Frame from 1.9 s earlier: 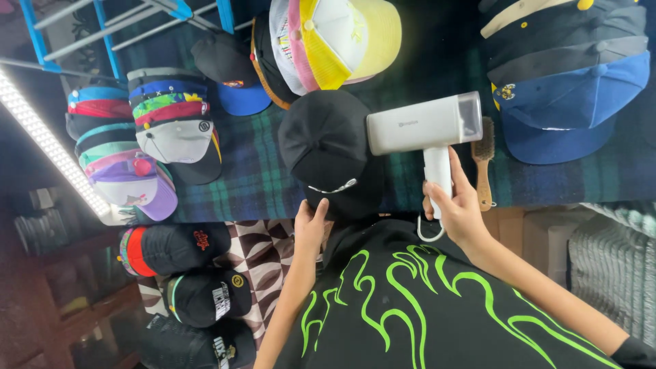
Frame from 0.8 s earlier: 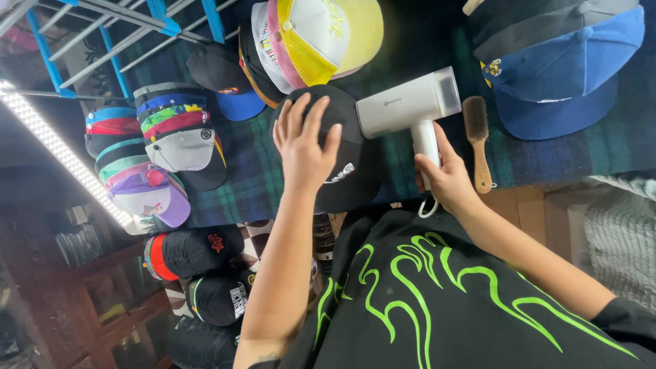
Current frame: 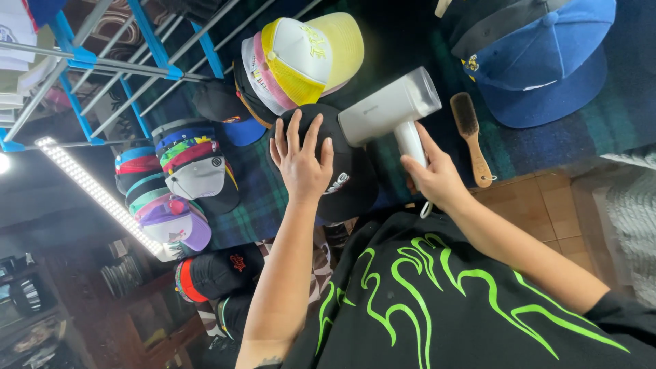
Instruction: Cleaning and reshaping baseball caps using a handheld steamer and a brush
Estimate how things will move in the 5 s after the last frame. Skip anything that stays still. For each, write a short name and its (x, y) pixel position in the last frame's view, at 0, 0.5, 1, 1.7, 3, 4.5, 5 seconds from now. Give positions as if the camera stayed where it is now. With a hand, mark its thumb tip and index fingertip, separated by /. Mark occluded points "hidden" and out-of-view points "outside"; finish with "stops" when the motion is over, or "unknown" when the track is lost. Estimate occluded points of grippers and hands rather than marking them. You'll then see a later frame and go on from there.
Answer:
white handheld steamer: (395, 113) (407, 124) (409, 128) (413, 134) (377, 194) (379, 197) (301, 232)
black cap with white lettering: (333, 166) (331, 170) (332, 172) (333, 171) (317, 180) stops
left hand: (326, 137)/(320, 116) (333, 132)/(334, 119) (347, 133)/(349, 129) (352, 134)/(353, 133) (325, 159)/(327, 135) (319, 160)/(323, 137) (319, 159)/(323, 137)
right hand: (403, 157)/(415, 121) (416, 168)/(430, 135) (415, 177)/(429, 138) (419, 183)/(431, 144) (365, 241)/(384, 213) (365, 240)/(388, 218) (327, 264)/(314, 247)

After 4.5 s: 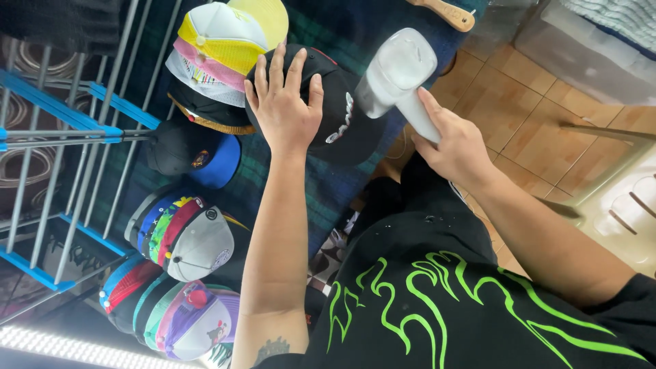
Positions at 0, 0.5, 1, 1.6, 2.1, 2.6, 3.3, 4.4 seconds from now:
white handheld steamer: (398, 78) (348, 185) (375, 177) (323, 192) (389, 166) (327, 191) (434, 129) (403, 82)
right hand: (417, 138)/(423, 90) (397, 201)/(374, 184) (428, 187)/(402, 172) (382, 194)/(346, 186) (445, 178)/(418, 162) (383, 193)/(353, 184) (418, 179)/(421, 165) (409, 140)/(406, 120)

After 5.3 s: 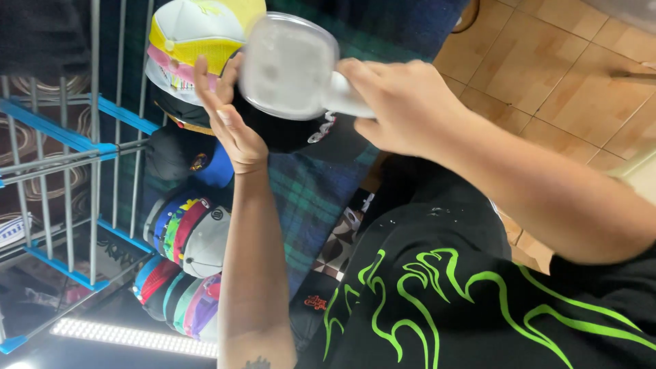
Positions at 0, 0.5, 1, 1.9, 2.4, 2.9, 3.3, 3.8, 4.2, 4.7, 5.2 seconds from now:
white handheld steamer: (295, 72) (367, 84) (372, 46) (380, 76) (341, 33) (360, 169) (323, 211) (430, 58) outside outside outside
black cap with white lettering: (297, 128) (281, 104) (302, 98) (298, 101) (297, 104) (295, 101) (293, 107) (280, 110) (299, 116) (308, 119) (314, 118)
left hand: (221, 110)/(199, 63) (229, 109)/(214, 60) (258, 96)/(261, 60) (273, 87)/(263, 58) (275, 87)/(263, 59) (275, 86)/(264, 59) (273, 88)/(261, 61) (261, 90)/(249, 66) (262, 173)/(260, 161) (336, 161)/(318, 151) (363, 165)/(339, 153)
right hand: (366, 118)/(345, 73) (396, 140)/(407, 131) (396, 101)/(392, 86) (395, 142)/(404, 104) (379, 81)/(384, 44) (400, 197)/(389, 164) (377, 223)/(347, 199) (460, 112)/(460, 81) (359, 15)/outside outside/(329, 4) (367, 13)/outside

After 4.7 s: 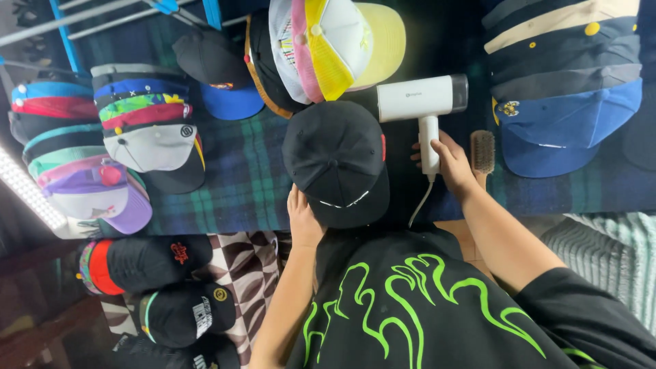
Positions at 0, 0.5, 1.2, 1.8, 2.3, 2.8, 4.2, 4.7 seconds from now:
black cap with white lettering: (336, 162) (338, 160) (346, 154) (358, 240) (376, 275) (476, 204) (531, 138) (566, 141)
left hand: (321, 206)/(318, 187) (330, 222)/(326, 199) (277, 198)/(289, 183) (280, 317)/(324, 271) (312, 331)/(333, 304) (413, 197)/(422, 158) (538, 195)/(513, 161) (322, 175)/(323, 154)
right hand: (433, 138)/(426, 128) (436, 166)/(448, 144) (385, 205)/(389, 178) (371, 260)/(380, 244) (394, 282)/(400, 264) (515, 277)/(533, 251) (640, 100)/(634, 88) (477, 185)/(469, 169)

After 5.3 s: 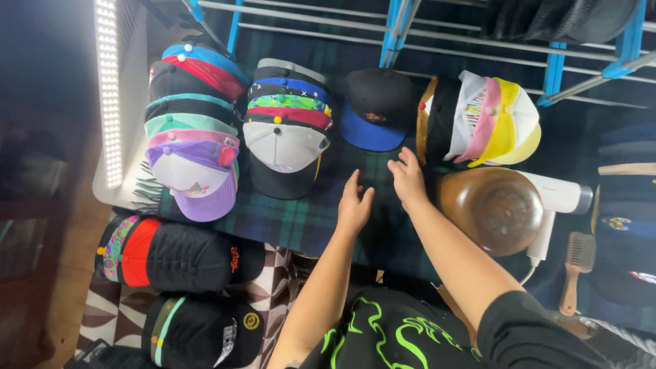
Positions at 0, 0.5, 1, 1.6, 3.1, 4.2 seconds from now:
black cap with blue brim: (377, 108) (382, 104) (369, 97) (424, 210) (492, 223) (532, 229)
left hand: (371, 190)/(358, 171) (362, 196)/(358, 174) (361, 196)/(355, 173) (390, 204)/(383, 178) (455, 254)/(438, 254) (497, 188)/(499, 173)
right hand: (390, 161)/(403, 149) (376, 135)/(411, 136) (379, 126)/(392, 125) (503, 230)/(488, 248) (511, 156)/(503, 155) (582, 209)/(560, 183)

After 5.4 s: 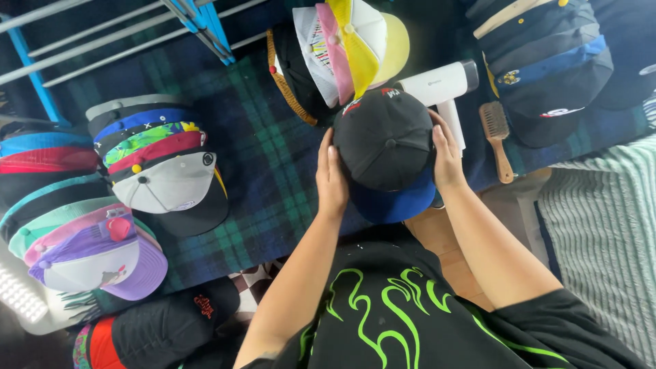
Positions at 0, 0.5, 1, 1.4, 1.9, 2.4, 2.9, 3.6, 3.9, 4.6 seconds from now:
black cap with blue brim: (385, 152) (381, 151) (375, 154) (374, 152) (381, 152) (379, 145) (379, 150) (389, 158) (391, 171) (380, 149)
wooden brush: (497, 139) (497, 139) (497, 139) (496, 136) (502, 132) (429, 200) (394, 199) (344, 201) (312, 208) (418, 88)
left hand: (329, 149)/(330, 129) (361, 198)/(359, 196) (367, 198)/(358, 198) (392, 195)/(366, 203) (400, 196)/(368, 204) (371, 208)/(357, 200) (369, 209)/(361, 207) (371, 209)/(366, 207) (370, 209)/(364, 205) (370, 207)/(360, 206)
right hand: (434, 127)/(426, 110) (418, 174)/(418, 163) (428, 171)/(426, 160) (503, 161)/(514, 134) (512, 159)/(516, 125) (462, 207)/(443, 196) (434, 190)/(403, 192) (345, 184)/(364, 188) (308, 182)/(326, 185) (452, 111)/(441, 100)

